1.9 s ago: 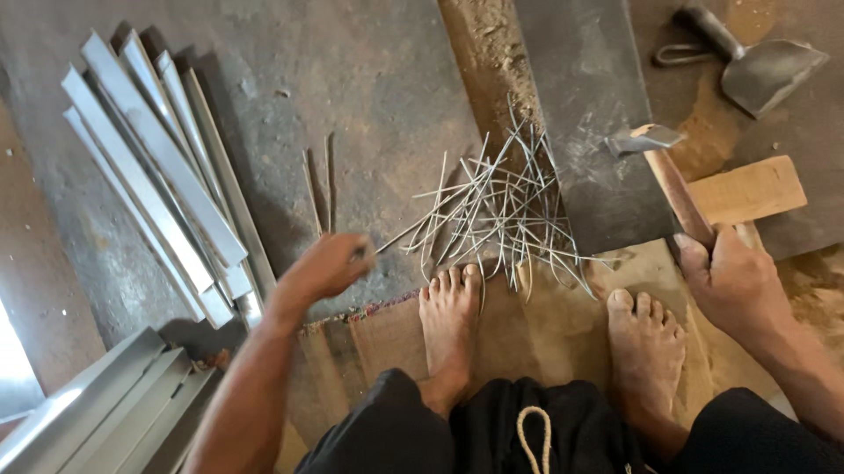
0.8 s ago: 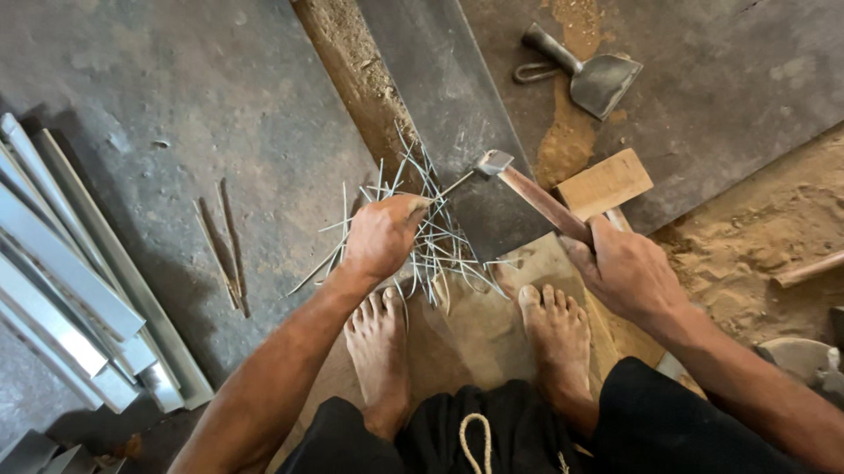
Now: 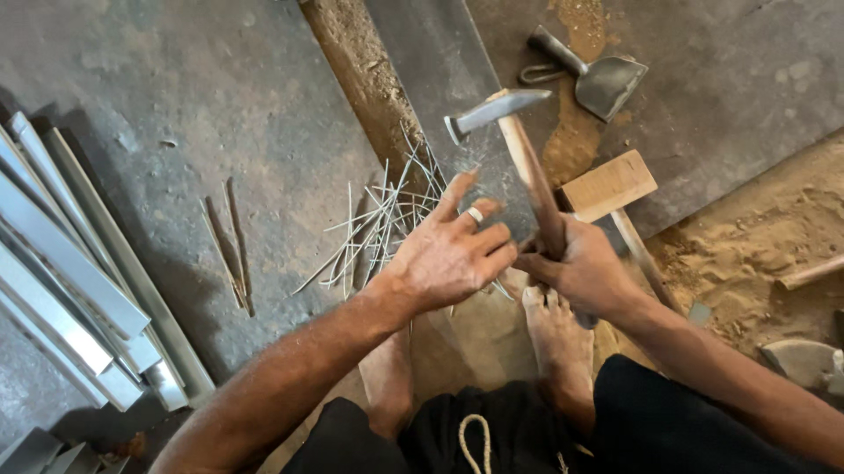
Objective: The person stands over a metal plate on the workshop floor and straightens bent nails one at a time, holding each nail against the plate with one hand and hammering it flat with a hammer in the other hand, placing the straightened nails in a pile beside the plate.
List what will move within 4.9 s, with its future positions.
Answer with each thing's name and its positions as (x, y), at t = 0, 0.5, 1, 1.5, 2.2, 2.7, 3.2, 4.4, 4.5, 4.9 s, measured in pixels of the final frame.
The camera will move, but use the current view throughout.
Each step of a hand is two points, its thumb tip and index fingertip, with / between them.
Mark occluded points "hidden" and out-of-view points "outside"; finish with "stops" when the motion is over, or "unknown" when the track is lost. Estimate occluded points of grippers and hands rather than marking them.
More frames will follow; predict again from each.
metal hammer with wooden handle: (525, 165) (534, 135) (534, 167) (541, 155) (575, 127) (546, 173) (577, 148) (582, 140) (582, 143) (592, 139)
long thin metal nail: (517, 250) (497, 189) (468, 182) (478, 168) (494, 143) (505, 115) (496, 147) (239, 171) stops
long thin metal nail: hidden hidden hidden hidden hidden hidden hidden (431, 149) (427, 149) (420, 104)
left hand: (491, 256)/(499, 248) (471, 265)/(473, 259) (445, 245)/(444, 246) (455, 238)/(455, 242) (468, 214)/(467, 219) (478, 190)/(475, 193) (469, 211)/(469, 216) (429, 196)/(417, 198) (425, 195)/(415, 198) (416, 191)/(413, 196)
right hand: (517, 260)/(532, 253) (495, 217)/(499, 216) (571, 213)/(581, 212) (572, 211)/(587, 210) (596, 182)/(614, 186) (581, 215)/(602, 212) (594, 188)/(606, 185) (602, 192)/(624, 193) (603, 193)/(622, 192) (612, 187)/(616, 185)

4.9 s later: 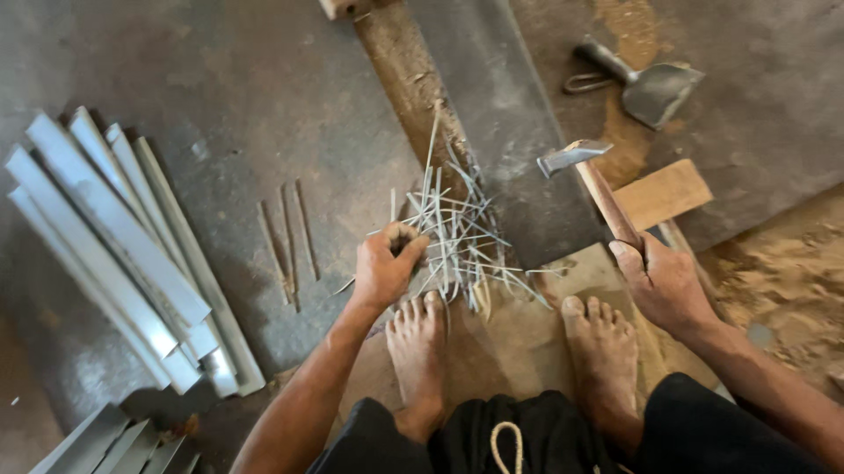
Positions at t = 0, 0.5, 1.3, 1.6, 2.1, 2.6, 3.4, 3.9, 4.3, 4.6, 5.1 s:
metal hammer with wooden handle: (601, 195) (631, 189) (548, 199) (537, 211) (577, 189) (555, 186) (508, 171) (540, 134) (556, 214) (562, 152) (536, 136)
long thin metal nail: (430, 161) (478, 204) (478, 185) (490, 169) (471, 186) (469, 188) (495, 255) (501, 184) (470, 177) stops
left hand: (425, 243)/(422, 246) (438, 254)/(430, 254) (436, 224)/(425, 225) (445, 214)/(433, 214) (427, 228)/(417, 231) (416, 228)/(410, 232) (460, 237)/(464, 236) (476, 286)/(481, 285) (458, 257)/(458, 260) stops
right hand: (619, 247)/(627, 241) (626, 237)/(638, 240) (578, 252)/(603, 254) (574, 264)/(593, 259) (581, 231)/(600, 220) (583, 241)/(606, 238) (504, 262)/(516, 253) (494, 214)/(504, 216) (563, 243)/(577, 235) (571, 218)/(586, 223) (546, 179)/(559, 191)

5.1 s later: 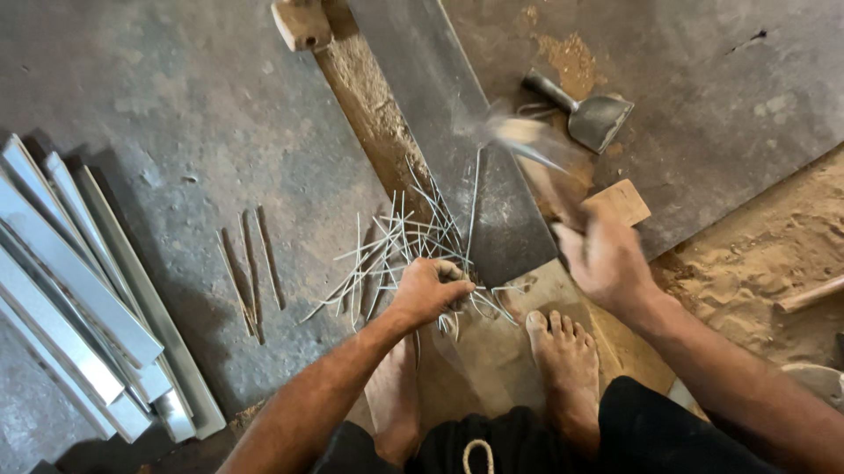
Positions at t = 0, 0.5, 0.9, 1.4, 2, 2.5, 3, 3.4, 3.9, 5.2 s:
metal hammer with wooden handle: (546, 178) (538, 169) (613, 158) (676, 137) (596, 163) (570, 175) (619, 142) (555, 191) (576, 173) (570, 235)
long thin metal nail: (473, 208) (479, 213) (479, 216) (480, 223) (483, 229) (482, 232) (486, 233) (487, 232) (484, 237) (482, 218)
left hand: (468, 284)/(465, 290) (471, 289)/(464, 294) (475, 290)/(469, 296) (473, 295)/(466, 299) (477, 300)/(472, 308) (477, 303)/(471, 314) (473, 306)/(463, 314) (472, 311)/(463, 323) (471, 307)/(462, 318) (471, 285)/(468, 296)
right hand: (558, 216)/(567, 226) (559, 219)/(568, 233) (601, 222)/(598, 232) (642, 207)/(628, 214) (604, 233)/(609, 251) (590, 241)/(593, 247) (631, 228)/(630, 229) (587, 246)/(602, 256) (611, 239)/(606, 238) (583, 269)/(595, 260)

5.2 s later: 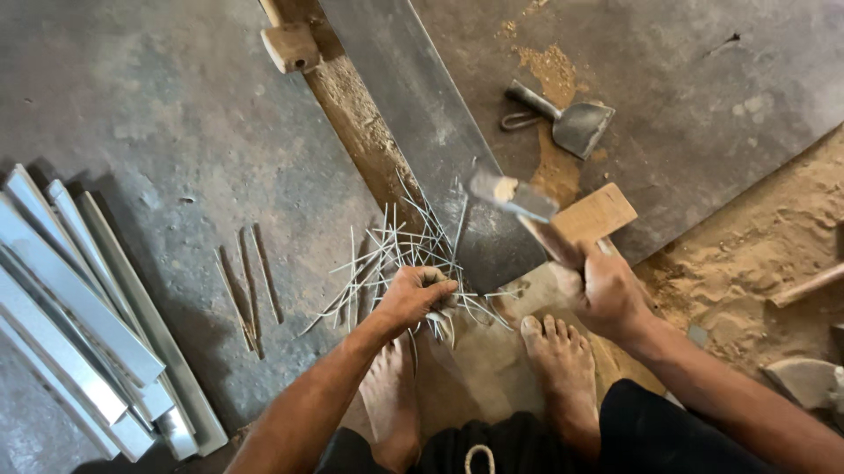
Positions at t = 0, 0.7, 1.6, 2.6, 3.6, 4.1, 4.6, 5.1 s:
metal hammer with wooden handle: (543, 230) (513, 256) (507, 195) (520, 180) (534, 215) (550, 194) (577, 206) (533, 203)
long thin metal nail: (462, 219) (467, 195) (450, 228) (453, 227) (443, 234) (442, 232) stops
left hand: (454, 284)/(452, 295) (454, 259)/(446, 259) (441, 286)/(447, 294) (443, 286)/(445, 297) (396, 286)/(393, 294) (388, 285)/(389, 295) (404, 282)/(403, 283) (402, 277)/(399, 282)
right hand: (557, 263)/(569, 254) (541, 293)/(559, 288) (534, 237)/(550, 240) (551, 232)/(565, 239) (562, 257)/(582, 259) (577, 253)/(588, 255) (577, 250)/(585, 243) (556, 247)/(565, 237)

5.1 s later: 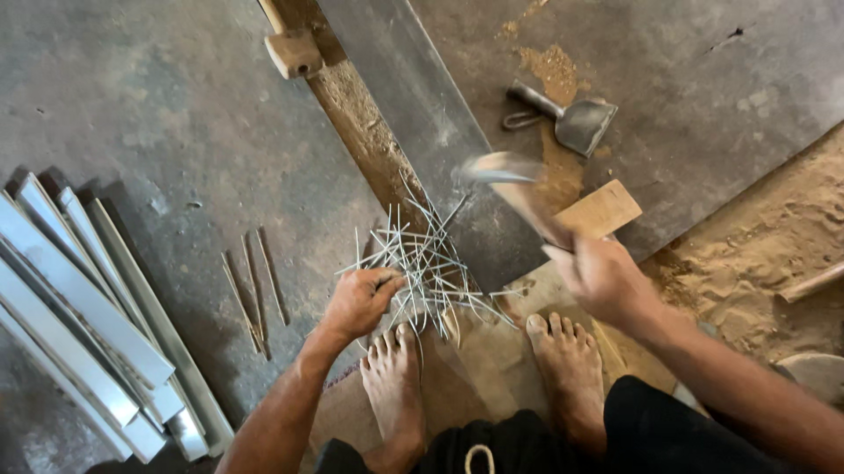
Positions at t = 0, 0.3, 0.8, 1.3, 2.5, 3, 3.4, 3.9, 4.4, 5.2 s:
metal hammer with wooden handle: (530, 205) (559, 175) (557, 202) (544, 196) (543, 221) (534, 238) (549, 255) (555, 257) (558, 255) (559, 230)
long thin metal nail: (439, 230) (437, 230) (434, 225) (438, 231) (461, 229) (481, 207) (355, 240) (276, 284) stops
long thin metal nail: hidden hidden hidden hidden hidden hidden hidden hidden (368, 281) (463, 228)
left hand: (401, 281)/(399, 286) (396, 278)/(388, 289) (379, 276)/(383, 276) (398, 281)/(399, 280) (423, 274)/(419, 271) (453, 246)/(447, 245) (362, 248)/(365, 247) (343, 280)/(339, 270) (334, 295)/(329, 287) (426, 259)/(430, 253)
right hand: (553, 250)/(562, 239) (575, 243)/(583, 247) (561, 244)/(576, 248) (570, 246)/(583, 254) (569, 263)/(589, 257) (569, 279)/(586, 271) (577, 292)/(597, 285) (577, 302)/(597, 297) (581, 298)/(595, 294) (592, 268)/(597, 267)

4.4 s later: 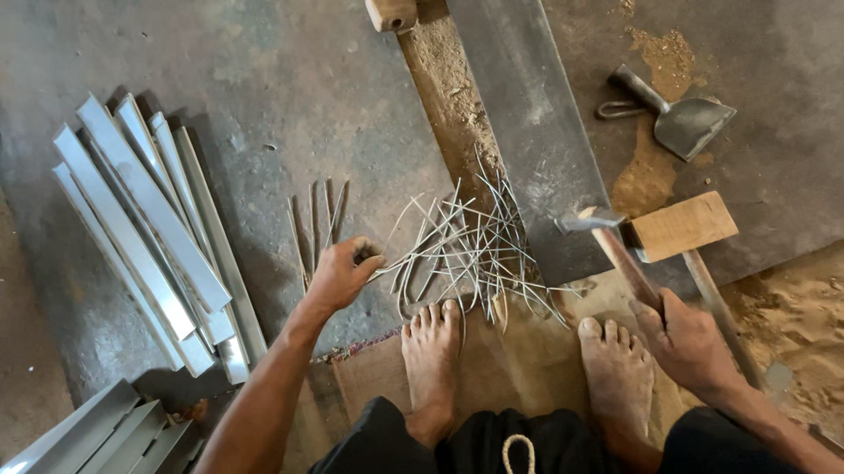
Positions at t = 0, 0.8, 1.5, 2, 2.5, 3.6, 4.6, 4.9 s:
metal hammer with wooden handle: (622, 261) (635, 234) (651, 229) (621, 220) (656, 226) (609, 231) (606, 242) (620, 208)
long thin metal nail: (419, 250) (529, 214) (535, 207) (537, 205) (548, 202) (530, 215) (553, 194) (558, 259)
left hand: (385, 258)/(381, 249) (484, 238)/(489, 233) (474, 234)/(482, 233) (480, 231)/(485, 232) (487, 237)/(487, 238) (485, 239)/(483, 242) (509, 233)/(510, 228) (515, 257)/(526, 254)
right hand: (641, 310)/(655, 309) (666, 281)/(670, 280) (665, 274)/(680, 269) (646, 278)/(666, 279) (664, 266)/(678, 257) (649, 284)/(663, 287) (631, 287)/(654, 276) (612, 281)/(633, 277)

